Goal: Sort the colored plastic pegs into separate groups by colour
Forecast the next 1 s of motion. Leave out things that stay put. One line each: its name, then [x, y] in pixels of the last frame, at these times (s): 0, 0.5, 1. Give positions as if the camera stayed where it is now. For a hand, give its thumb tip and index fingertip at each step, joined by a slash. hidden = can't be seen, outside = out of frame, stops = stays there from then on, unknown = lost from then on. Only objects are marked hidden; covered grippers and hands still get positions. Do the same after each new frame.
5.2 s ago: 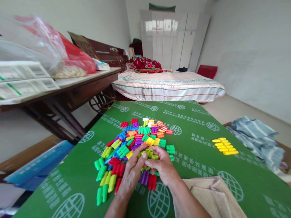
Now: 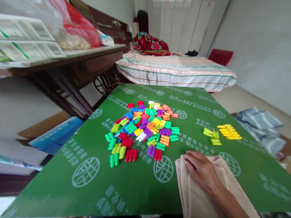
right hand: [188, 160]/[183, 157] [185, 156]/[180, 154] [179, 138]/[176, 138]

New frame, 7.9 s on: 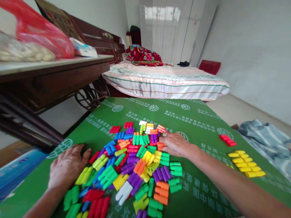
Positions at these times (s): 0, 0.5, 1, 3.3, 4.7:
red peg block: hidden hidden hidden [151, 148] [154, 142]
orange peg block: [161, 146] [162, 145] [176, 145] [170, 147] [170, 147]
right hand: [163, 149]/[163, 146] [167, 147]/[166, 148] [179, 149]/[179, 147] [209, 129]/[205, 130] [159, 143]/[158, 145]

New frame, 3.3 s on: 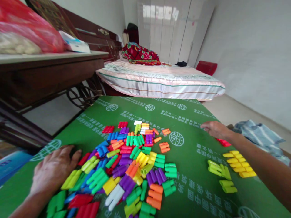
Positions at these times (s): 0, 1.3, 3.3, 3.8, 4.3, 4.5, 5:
red peg block: [146, 148] [149, 143] [208, 128] [210, 129] [210, 132] stops
right hand: [205, 130]/[200, 130] [153, 144]/[153, 146] [213, 131]/[206, 124] [206, 129]/[207, 128] unknown

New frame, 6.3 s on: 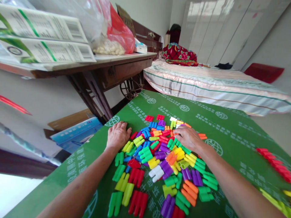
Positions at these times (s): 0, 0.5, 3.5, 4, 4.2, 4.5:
red peg block: [165, 134] [167, 132] [249, 149] [250, 146] [252, 146] [252, 145]
right hand: [176, 135]/[174, 138] [175, 141]/[172, 143] [252, 145]/[244, 143] [256, 151]/[245, 146] stops

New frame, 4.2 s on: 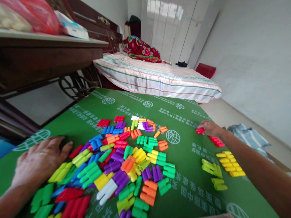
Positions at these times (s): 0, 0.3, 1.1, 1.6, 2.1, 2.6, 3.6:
red peg block: [125, 136] [125, 136] [128, 138] [155, 129] [206, 137] stops
right hand: [204, 133]/[197, 131] [204, 133]/[198, 130] [127, 141]/[126, 143] [156, 130]/[154, 132] [208, 136]/[205, 138] [205, 138]/[203, 137] [149, 148]/[146, 149]

